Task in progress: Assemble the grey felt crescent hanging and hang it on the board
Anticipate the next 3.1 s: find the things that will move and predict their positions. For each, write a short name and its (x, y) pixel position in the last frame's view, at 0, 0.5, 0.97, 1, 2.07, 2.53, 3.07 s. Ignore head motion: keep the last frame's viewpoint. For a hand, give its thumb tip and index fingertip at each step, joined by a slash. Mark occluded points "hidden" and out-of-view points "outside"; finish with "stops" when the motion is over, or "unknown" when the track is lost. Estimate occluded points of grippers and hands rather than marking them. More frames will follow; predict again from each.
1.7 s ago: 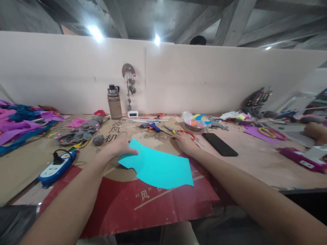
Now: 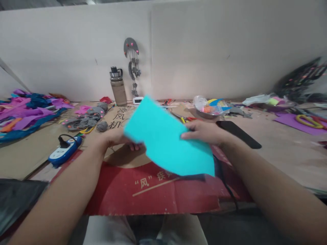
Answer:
turquoise felt sheet: (169, 142) (150, 147) (170, 151) (167, 151) hidden hidden (151, 140)
right hand: (182, 127)/(181, 126) (171, 131)/(168, 132) (176, 144)/(187, 147) (177, 142)/(185, 146) unknown

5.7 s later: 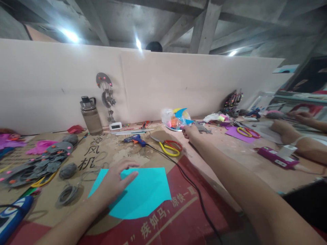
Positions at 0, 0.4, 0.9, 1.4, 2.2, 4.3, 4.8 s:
metal bowl with bagged pompoms and templates: (176, 121) (140, 142) (130, 148) (129, 148) (128, 149) hidden hidden
left hand: (137, 172)/(139, 167) (128, 159)/(131, 151) (129, 161)/(127, 149) (128, 161)/(126, 149) (129, 162)/(125, 152) (147, 189)/(151, 184) (152, 195)/(155, 184)
right hand: (178, 126)/(177, 128) (155, 147)/(156, 148) (148, 149)/(152, 143) (148, 147)/(149, 140) (144, 152)/(142, 146) unknown

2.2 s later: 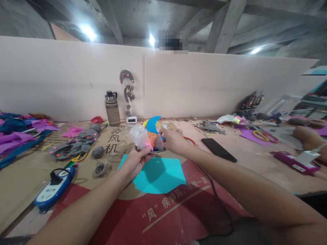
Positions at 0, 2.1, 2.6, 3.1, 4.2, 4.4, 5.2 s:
metal bowl with bagged pompoms and templates: (149, 137) hidden hidden (188, 126) (192, 127) stops
red and white pen: (170, 121) (170, 121) (170, 121) (170, 121) (170, 121) (170, 121) (144, 114)
left hand: (151, 147)/(146, 140) (166, 171)/(169, 168) (169, 177)/(172, 169) (168, 176)/(169, 175) (166, 183)/(167, 179) (164, 183)/(167, 179) (166, 180)/(168, 178)

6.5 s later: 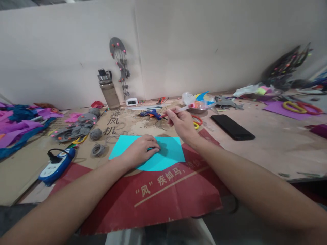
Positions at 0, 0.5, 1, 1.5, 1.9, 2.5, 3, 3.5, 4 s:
turquoise felt sheet: (150, 152) (150, 152) (150, 152) (150, 152) (150, 152) (150, 152) (149, 151) (148, 153) (138, 163)
red and white pen: (178, 110) (183, 104) (186, 103) (180, 107) (179, 110) (177, 111) (181, 108) stops
left hand: (159, 149)/(161, 150) (169, 154)/(174, 145) (172, 150)/(176, 142) (165, 149)/(164, 138) (167, 154)/(167, 136) (163, 140)/(164, 132) (161, 134)/(159, 131) (156, 143)/(154, 142) (152, 138)/(150, 136)
right hand: (167, 109)/(166, 115) (178, 100)/(171, 106) (179, 99)/(175, 103) (173, 105)/(170, 109) (171, 108)/(168, 111) (168, 110)/(165, 111) (172, 107)/(169, 109) stops

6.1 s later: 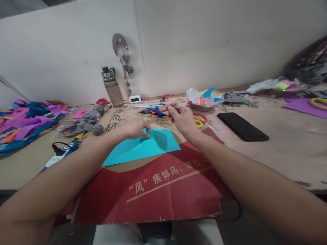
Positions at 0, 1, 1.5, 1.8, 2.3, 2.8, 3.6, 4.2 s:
turquoise felt sheet: (142, 148) (154, 152) (112, 101) (136, 134) (142, 151) (139, 150) stops
red and white pen: (177, 107) (180, 104) (180, 104) (183, 102) (178, 106) (175, 104) (167, 116) (167, 116)
small turquoise template piece: hidden hidden hidden hidden (155, 129) (160, 129) stops
left hand: (149, 137)/(150, 135) (130, 142)/(131, 144) (101, 114)/(96, 117) (135, 154)/(139, 159) (157, 135)/(156, 138) (160, 131)/(161, 128) (162, 131)/(160, 129) (161, 137)/(164, 137)
right hand: (169, 105)/(167, 109) (172, 103)/(169, 108) (172, 103)/(168, 108) (176, 100)/(173, 106) (170, 105)/(168, 110) (173, 111)/(169, 114) (169, 124)/(168, 129) (166, 110)/(168, 120)

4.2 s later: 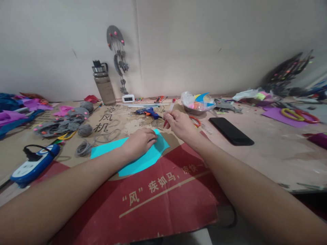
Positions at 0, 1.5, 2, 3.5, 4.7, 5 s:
red and white pen: (165, 118) (168, 123) (168, 124) (168, 122) stops
left hand: (157, 140)/(159, 141) (152, 146)/(156, 142) stops
right hand: (163, 112)/(165, 123) (160, 120)/(159, 123) (159, 123)/(158, 125) stops

